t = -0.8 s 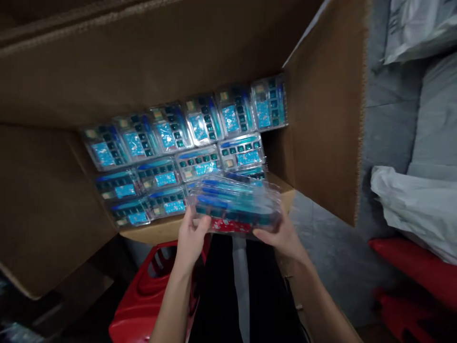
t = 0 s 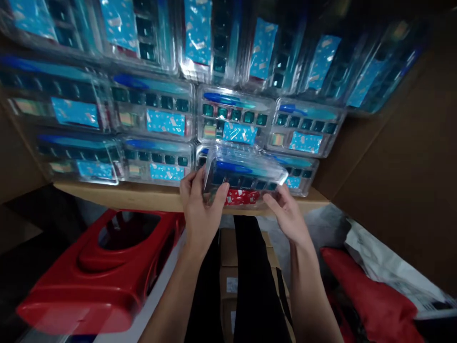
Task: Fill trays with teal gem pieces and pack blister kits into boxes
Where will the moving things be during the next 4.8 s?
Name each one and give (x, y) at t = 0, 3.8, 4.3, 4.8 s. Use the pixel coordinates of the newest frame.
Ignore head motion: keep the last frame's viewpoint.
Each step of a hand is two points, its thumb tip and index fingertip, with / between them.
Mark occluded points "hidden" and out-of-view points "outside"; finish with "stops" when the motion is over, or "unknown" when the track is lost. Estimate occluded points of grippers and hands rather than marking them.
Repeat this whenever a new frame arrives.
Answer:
stack of clear blister kits: (244, 177) hidden hidden (268, 194)
left hand: (226, 185)/(206, 166) (219, 190)/(220, 183) (222, 181)/(223, 175) (255, 215)/(235, 170)

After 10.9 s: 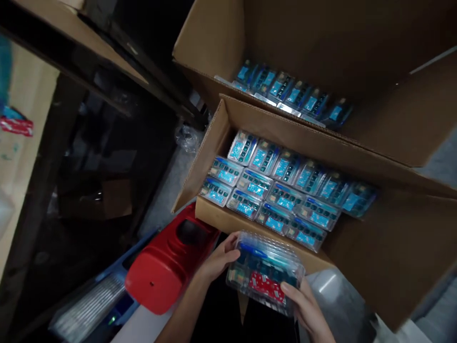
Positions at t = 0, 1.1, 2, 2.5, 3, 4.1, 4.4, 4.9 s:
stack of clear blister kits: (265, 273) (341, 241) (311, 208) hidden hidden hidden hidden (306, 209)
left hand: (238, 252)/(249, 235) (309, 225)/(313, 220) (306, 225)/(318, 222) (306, 225)/(323, 223) (307, 225)/(321, 222) (307, 225)/(319, 222) (306, 225)/(320, 222) (308, 226)/(323, 223)
right hand: (282, 278)/(278, 261) (332, 247)/(342, 249) (308, 210)/(315, 208) (305, 204)/(307, 203) (307, 207)/(309, 204) (304, 206)/(307, 205) (304, 209)/(308, 206) (304, 214)/(310, 210)

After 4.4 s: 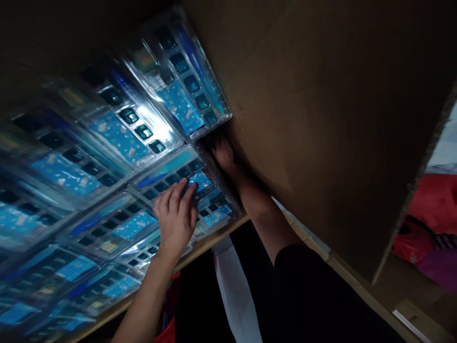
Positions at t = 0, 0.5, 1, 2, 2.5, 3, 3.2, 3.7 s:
left hand: (193, 203)/(196, 182) (191, 206)/(193, 185) (191, 204)/(195, 186) (191, 203)/(195, 184) (191, 207)/(196, 187) (170, 229)/(174, 208) (165, 231)/(168, 212) (161, 231)/(164, 213)
right hand: (213, 148)/(214, 137) (217, 154)/(219, 140) (215, 150)/(218, 135) (215, 151)/(215, 141) (218, 155)/(219, 140) (226, 169)/(230, 164) (231, 166)/(231, 162) (227, 161)/(229, 153)

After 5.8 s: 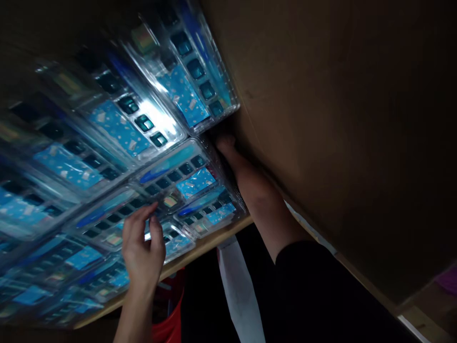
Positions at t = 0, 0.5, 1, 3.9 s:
stack of clear blister kits: hidden (217, 134) (303, 295) (126, 291)
right hand: (215, 132)/(219, 131) (219, 143)/(224, 127) outside/(357, 297) (140, 308)/(162, 242)

